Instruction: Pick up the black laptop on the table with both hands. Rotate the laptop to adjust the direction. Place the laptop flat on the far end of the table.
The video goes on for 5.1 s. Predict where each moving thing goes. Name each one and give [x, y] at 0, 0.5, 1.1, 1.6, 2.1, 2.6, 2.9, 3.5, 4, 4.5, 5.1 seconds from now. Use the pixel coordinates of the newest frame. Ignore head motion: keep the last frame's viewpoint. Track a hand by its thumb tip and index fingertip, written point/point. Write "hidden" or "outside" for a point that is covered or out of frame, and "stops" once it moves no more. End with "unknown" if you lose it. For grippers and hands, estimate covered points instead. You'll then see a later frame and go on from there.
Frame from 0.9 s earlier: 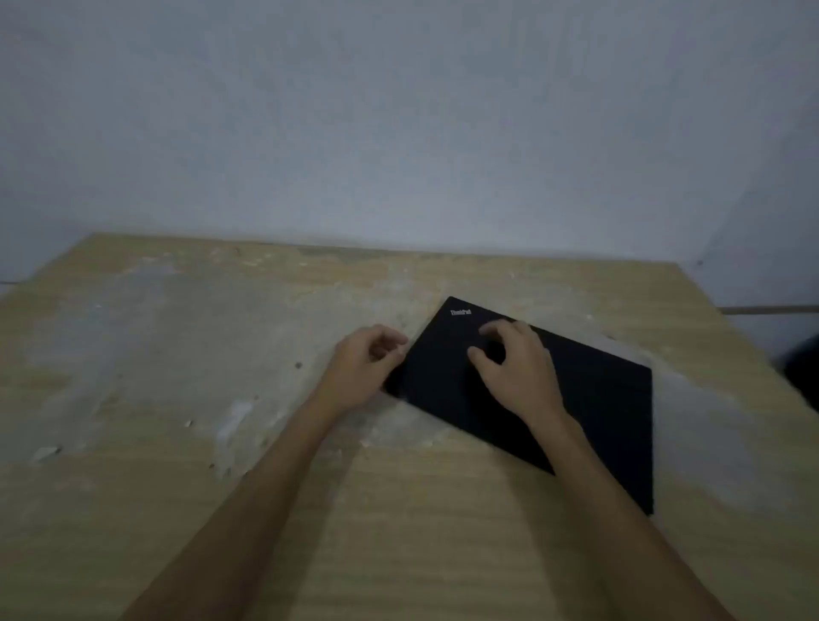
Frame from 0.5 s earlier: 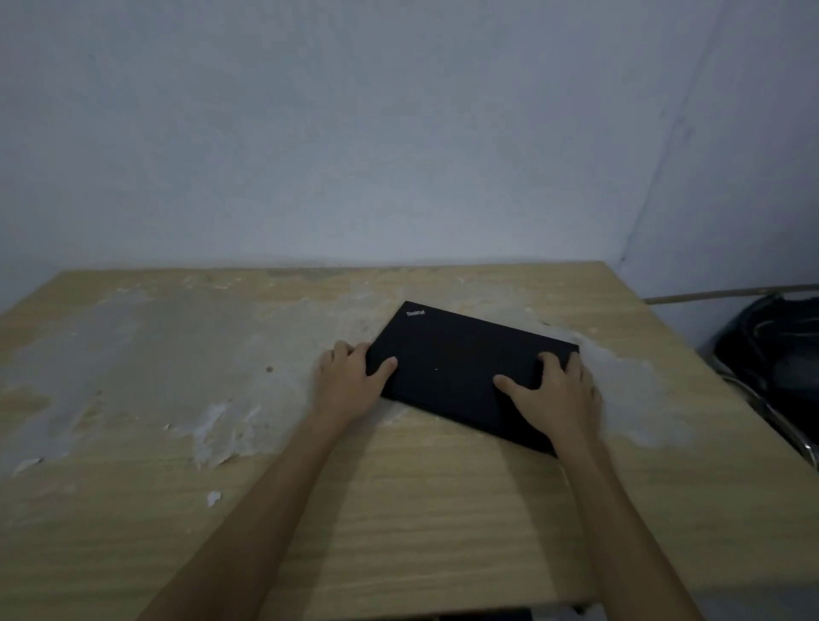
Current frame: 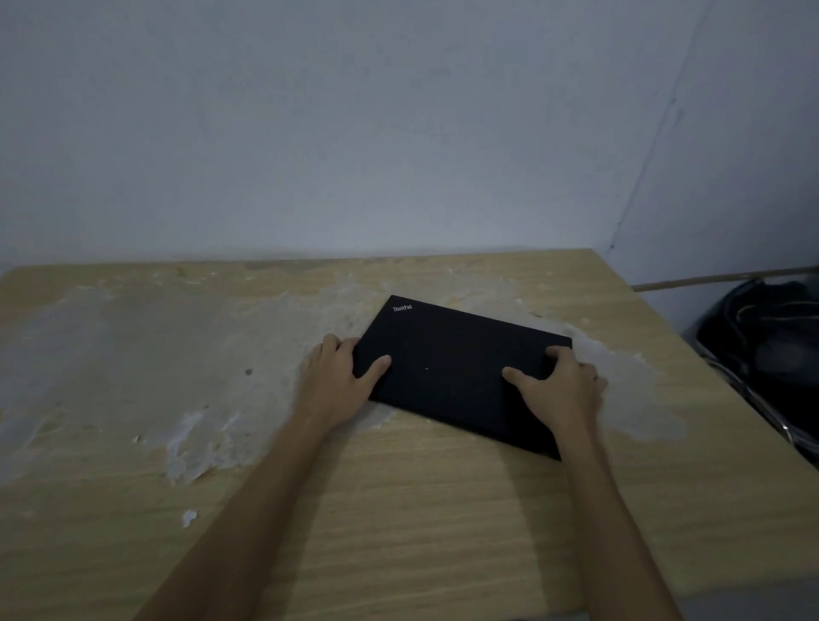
black ThinkPad laptop: [461, 364] [452, 368] [387, 328] [319, 317] [356, 366] [363, 318] [361, 314] [321, 324] [354, 330] [355, 302] [350, 302]
left hand: [383, 353]/[362, 344] [368, 346]/[347, 337] [377, 346]/[332, 346] [297, 334]/[264, 316] [310, 369]/[307, 339] [273, 329]/[290, 327] [315, 345]/[303, 350] [249, 332]/[255, 347] [274, 309]/[270, 327] [286, 285]/[272, 308] [281, 289]/[262, 318]
right hand: [503, 368]/[549, 353] [526, 341]/[553, 345] [484, 325]/[475, 330] [430, 324]/[423, 329] [400, 314]/[401, 310] [438, 302]/[440, 303] [437, 306]/[438, 311] [429, 303]/[417, 309] [427, 305]/[427, 316] [416, 281]/[424, 297] [415, 283]/[422, 293]

